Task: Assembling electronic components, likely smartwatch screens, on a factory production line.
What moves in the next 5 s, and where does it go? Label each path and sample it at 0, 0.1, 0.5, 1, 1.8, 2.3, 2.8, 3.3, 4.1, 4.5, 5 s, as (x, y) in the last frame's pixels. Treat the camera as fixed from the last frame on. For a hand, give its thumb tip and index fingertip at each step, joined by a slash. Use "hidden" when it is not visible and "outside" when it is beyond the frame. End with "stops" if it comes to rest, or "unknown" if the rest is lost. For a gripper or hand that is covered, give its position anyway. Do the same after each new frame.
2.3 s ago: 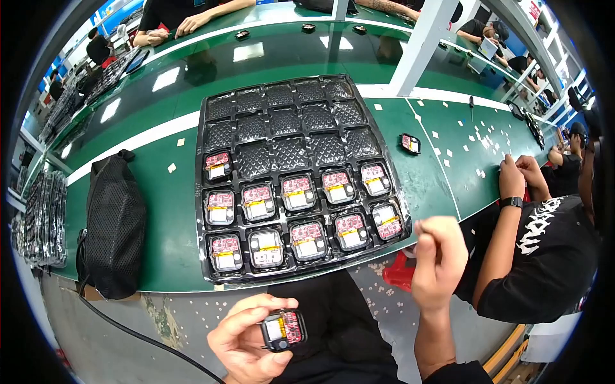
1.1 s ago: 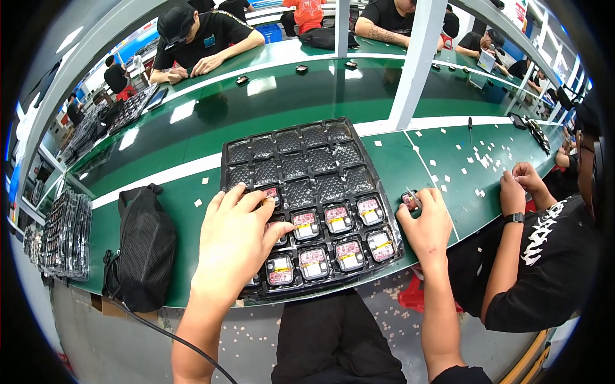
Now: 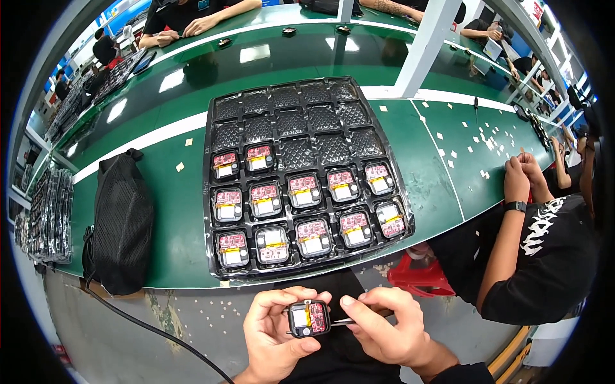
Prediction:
open smartwatch module with red circuit board: (308, 319) (310, 319) (311, 318) (314, 318) (314, 319) (310, 316) (310, 315) (309, 314) (315, 315) (312, 320) (305, 194)
metal tweezers: (350, 321) (344, 320) (334, 309) (336, 308) (337, 308) (334, 305) (334, 305) (334, 305) (337, 305) (363, 293) (418, 214)
right hand: (343, 321)/(346, 300) (348, 315)/(345, 305) (346, 307)/(341, 297) (346, 310)/(344, 302) (337, 313)/(345, 303) (337, 310)/(344, 302) (336, 309)/(344, 301) (339, 308)/(343, 300) (340, 307)/(344, 300) (361, 294)/(369, 285) (413, 217)/(415, 209)

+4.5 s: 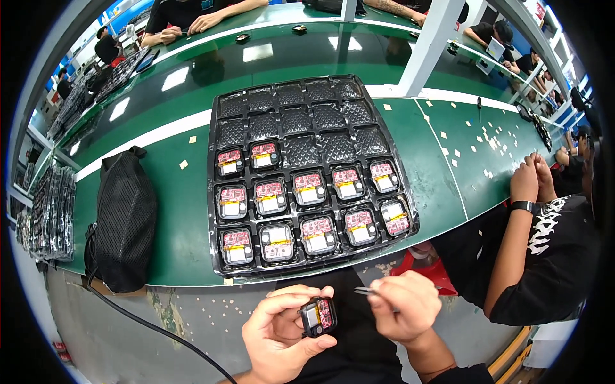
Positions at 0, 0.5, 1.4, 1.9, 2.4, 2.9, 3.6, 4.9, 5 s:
open smartwatch module with red circuit board: (318, 317) (299, 192) (307, 149) (306, 155) hidden hidden (310, 153) (305, 154) (302, 151)
metal tweezers: (367, 291) (422, 212) (414, 210) (413, 208) (413, 207) (411, 208) (408, 208) (441, 203) (448, 191)
left hand: (334, 343)/(303, 290) (321, 222)/(287, 160) (302, 164)/(308, 152) (289, 166)/(315, 148) (292, 164)/(321, 146) (288, 168)/(319, 146) (291, 167)/(319, 142) (306, 176)/(307, 148) (316, 197)/(320, 157)
right hand: (365, 292)/(373, 283) (417, 216)/(419, 208) (411, 216)/(414, 208) stops

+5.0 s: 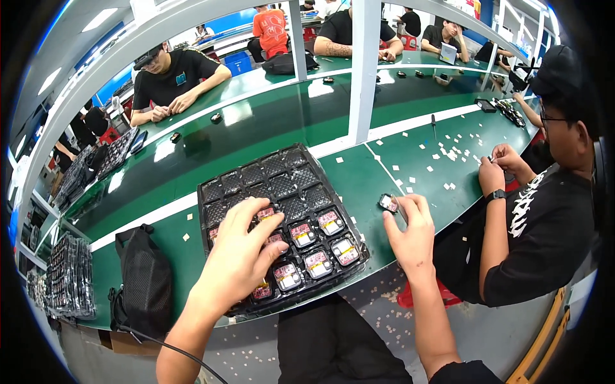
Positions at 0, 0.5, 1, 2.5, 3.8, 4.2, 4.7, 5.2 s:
open smartwatch module with red circuit board: (388, 204) (368, 289) (304, 333) (295, 333) (312, 337) (296, 323) (293, 208) (297, 207)
metal tweezers: (402, 217) (373, 269) (332, 329) (318, 327) (328, 312) (311, 305) (299, 193) (299, 197)
left hand: (281, 248)/(278, 219) (340, 344)/(328, 313) (299, 352)/(300, 313) (292, 346)/(291, 314) (332, 349)/(315, 334) (315, 347)/(295, 333) (350, 370)/(335, 353) (360, 364)/(352, 346)
right hand: (388, 213)/(397, 203) (361, 313)/(379, 269) (333, 335)/(329, 317) (331, 327)/(322, 320) (317, 330)/(310, 322) (299, 324)/(294, 316) (294, 199)/(298, 189) (297, 203)/(300, 195)

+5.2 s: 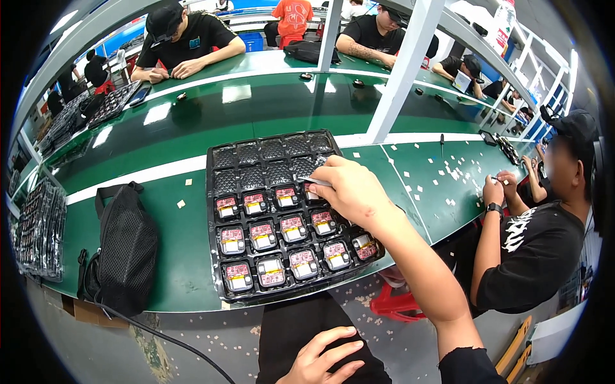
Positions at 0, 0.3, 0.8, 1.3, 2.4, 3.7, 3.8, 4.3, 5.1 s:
open smartwatch module with red circuit board: (399, 214) (399, 214) (399, 214) (395, 212) (318, 351) (317, 334) (317, 334) (316, 334) (324, 349)
metal tweezers: (316, 181) (312, 181) (311, 190) (401, 213) (347, 365) (331, 325) (331, 326) (330, 326) (343, 348)
left hand: (363, 361)/(360, 342) (362, 358)/(360, 338) (363, 353)/(365, 334) (354, 352)/(352, 336) (293, 333)/(338, 331) (328, 354)/(303, 318) (330, 356)/(306, 319) (329, 355)/(305, 317) (343, 360)/(315, 340)
right hand: (314, 188)/(316, 180) (309, 190)/(311, 182) (309, 195)/(317, 190) (388, 216)/(397, 205) (342, 356)/(318, 337) (334, 328)/(338, 319) (336, 328)/(339, 319) (333, 330)/(338, 323) (343, 338)/(341, 322)

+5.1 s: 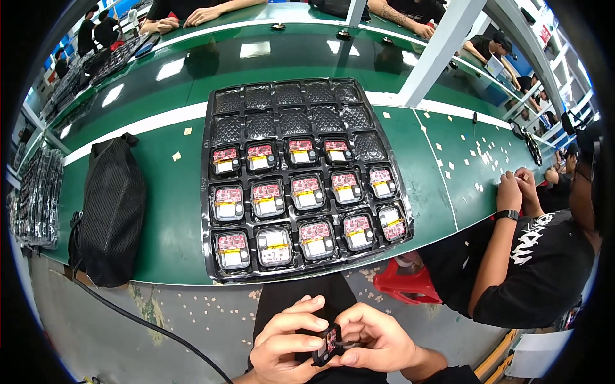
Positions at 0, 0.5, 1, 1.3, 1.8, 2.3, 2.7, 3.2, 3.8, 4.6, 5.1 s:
open smartwatch module with red circuit board: (327, 345) (382, 145) (368, 147) stops
open smartwatch module with red circuit board: hidden hidden hidden hidden hidden hidden hidden hidden hidden (436, 187) (357, 317)
metal tweezers: (349, 344) (411, 145) (379, 137) (351, 181) (352, 184) (358, 192) (368, 197) (418, 208) (417, 238) (438, 200) (397, 335)
left hand: (347, 359)/(319, 338) (356, 325)/(358, 309) (359, 325)/(364, 314) stops
right hand: (349, 332)/(351, 312) (394, 141)/(392, 127) (375, 144)/(375, 137) (341, 183)/(337, 163) (344, 190)/(341, 161) (342, 197)/(347, 159) (347, 202)/(354, 157) (417, 214)/(417, 202) (401, 243)/(410, 222) (430, 196)/(441, 191) (354, 336)/(394, 299)

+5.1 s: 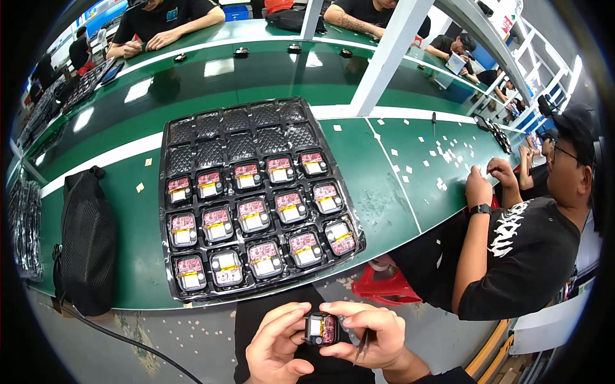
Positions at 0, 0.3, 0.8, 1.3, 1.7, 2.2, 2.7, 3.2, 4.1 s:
open smartwatch module with red circuit board: (321, 329) (306, 337) (288, 332) (292, 333) (293, 334) (286, 332) (291, 332) (287, 332) (270, 341)
metal tweezers: (364, 344) (345, 351) (311, 324) (309, 321) (310, 322) (306, 323) (305, 320) (306, 322) (286, 330)
left hand: (306, 373)/(297, 305) (299, 359)/(291, 312) (286, 351)/(268, 314) (294, 356)/(272, 317) (297, 355)/(275, 316) (282, 352)/(266, 311) (288, 353)/(270, 313) (288, 353)/(272, 314) (285, 364)/(252, 325)
right hand: (323, 347)/(355, 309) (307, 366)/(332, 326) (327, 325)/(318, 317) (324, 325)/(318, 319) (326, 323)/(320, 318) (321, 323)/(316, 320) (317, 321)/(315, 320) (310, 324)/(312, 317) (306, 330)/(300, 324)

